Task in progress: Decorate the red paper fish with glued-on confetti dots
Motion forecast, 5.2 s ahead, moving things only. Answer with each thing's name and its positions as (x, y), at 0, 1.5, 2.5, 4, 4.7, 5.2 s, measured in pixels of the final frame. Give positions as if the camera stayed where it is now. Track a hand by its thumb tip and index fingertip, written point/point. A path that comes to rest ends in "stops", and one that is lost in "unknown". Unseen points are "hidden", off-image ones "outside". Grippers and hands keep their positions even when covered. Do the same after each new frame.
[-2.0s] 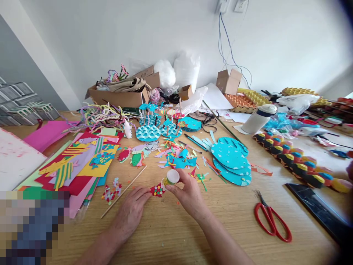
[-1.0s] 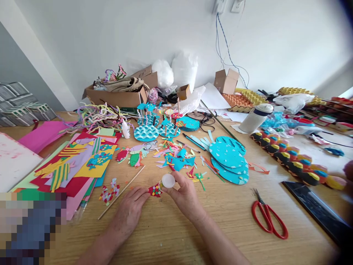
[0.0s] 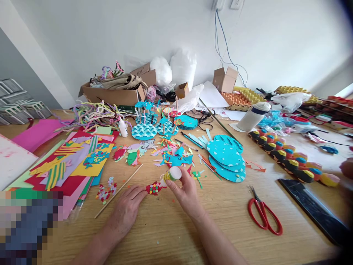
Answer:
small glue bottle with yellow label: (172, 175) (168, 177) (178, 172) (181, 171) (166, 176) (172, 173)
right hand: (166, 180)/(170, 175) (162, 183)/(166, 178) (175, 171)/(179, 170) (180, 170)/(182, 166) (160, 182)/(163, 174) (167, 177)/(171, 172)

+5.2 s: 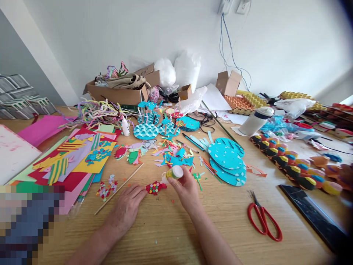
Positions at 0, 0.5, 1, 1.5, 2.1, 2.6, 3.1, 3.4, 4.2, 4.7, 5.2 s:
small glue bottle with yellow label: (173, 174) (184, 171) (180, 173) (168, 178) (178, 172) (173, 177) (164, 179) (166, 176) (168, 176) (163, 177) (173, 173)
right hand: (168, 177)/(172, 172) (185, 168)/(185, 164) (178, 175)/(181, 169) (162, 185)/(165, 177) (177, 170)/(180, 166) (167, 182)/(171, 176) (158, 186)/(163, 179) (160, 181)/(164, 178) (162, 182)/(167, 176) (160, 180)/(164, 181) (171, 172)/(175, 170)

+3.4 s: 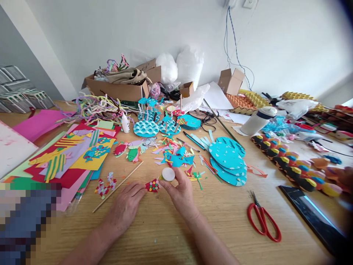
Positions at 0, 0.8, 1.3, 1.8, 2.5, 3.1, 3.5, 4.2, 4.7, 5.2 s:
small glue bottle with yellow label: (167, 175) (169, 176) (164, 176) (174, 172) (204, 163) (172, 161) (188, 138) (188, 132) stops
left hand: (136, 195)/(148, 191) (134, 196)/(148, 191) (135, 195)/(147, 191) (136, 194)/(149, 191) (135, 195)/(149, 191) (169, 171)/(170, 159) (144, 171)/(151, 166) (119, 176)/(122, 179) (119, 176)/(122, 180) (124, 176)/(127, 179)
right hand: (160, 180)/(165, 177) (163, 181)/(167, 175) (160, 179)/(164, 180) (171, 171)/(175, 169) (206, 162)/(206, 162) (179, 165)/(180, 160) (182, 145)/(184, 140) (183, 137)/(185, 134) (182, 150)/(180, 149) (129, 177)/(127, 181)

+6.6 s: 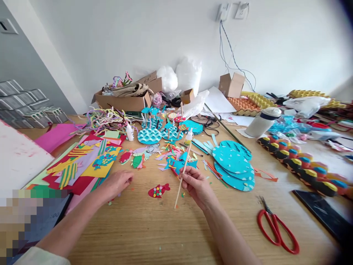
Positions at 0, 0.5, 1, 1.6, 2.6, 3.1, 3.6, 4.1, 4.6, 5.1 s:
thin wooden skewer: (183, 174) (184, 174) (183, 178) (175, 186) (176, 191) (176, 191) (175, 184) (176, 187) (171, 189) (170, 189)
left hand: (127, 182)/(130, 185) (127, 184)/(128, 187) (130, 183)/(130, 186) (162, 185)/(158, 183) (167, 193)/(164, 187) (168, 192)/(165, 188) (164, 187)/(166, 186) (158, 186)/(162, 188) (150, 193)/(156, 197) (151, 194)/(160, 194)
right hand: (183, 175)/(182, 173) (183, 177)/(183, 175) (182, 178)/(182, 179) (166, 189)/(166, 188) (166, 191)/(168, 196) (165, 191)/(169, 198) (171, 192)/(169, 194) (170, 190)/(170, 191) (168, 193)/(167, 195) (167, 192)/(167, 196)

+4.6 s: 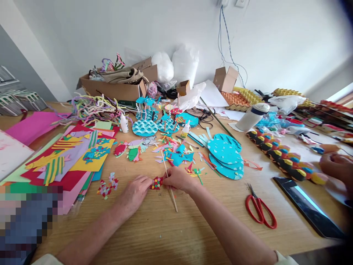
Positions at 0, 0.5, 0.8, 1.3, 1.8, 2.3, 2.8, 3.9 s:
thin wooden skewer: (169, 180) (168, 181) (168, 181) (169, 181) (175, 172) (178, 170) (174, 170) (173, 167)
left hand: (148, 186)/(154, 189) (149, 186)/(158, 186) (151, 186)/(160, 185) (153, 186)/(161, 186) (153, 186)/(160, 186) (145, 189)/(156, 187) stops
right hand: (165, 184)/(165, 187) (165, 184)/(164, 187) (165, 184)/(164, 187) (164, 181)/(164, 187) (169, 169)/(170, 178) (170, 171)/(167, 179) (165, 171)/(163, 178) (165, 170)/(163, 178)

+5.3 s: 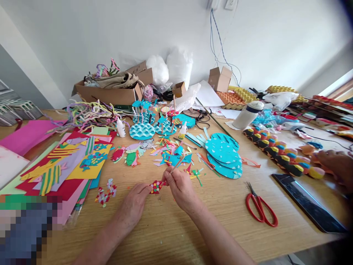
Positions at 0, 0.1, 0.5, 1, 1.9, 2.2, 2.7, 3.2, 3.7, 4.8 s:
thin wooden skewer: (174, 169) (172, 169) (185, 164) (204, 164) (192, 166) (196, 168) (196, 167) (196, 167) (192, 166) (192, 167)
left hand: (144, 194)/(156, 190) (144, 194)/(156, 190) (144, 194)/(154, 191) (168, 199)/(174, 202) (96, 198)/(100, 201) (95, 206)/(105, 201) (108, 190)/(113, 191) (110, 190)/(111, 193) (107, 187)/(109, 192) (107, 188)/(109, 192)
right hand: (165, 172)/(164, 182) (164, 174)/(163, 183) (173, 165)/(168, 175) (190, 159)/(186, 159) (187, 163)/(183, 163) (187, 164)/(183, 164) (187, 163)/(184, 164) (188, 163)/(184, 165) (187, 164)/(183, 165) (185, 165)/(181, 166)

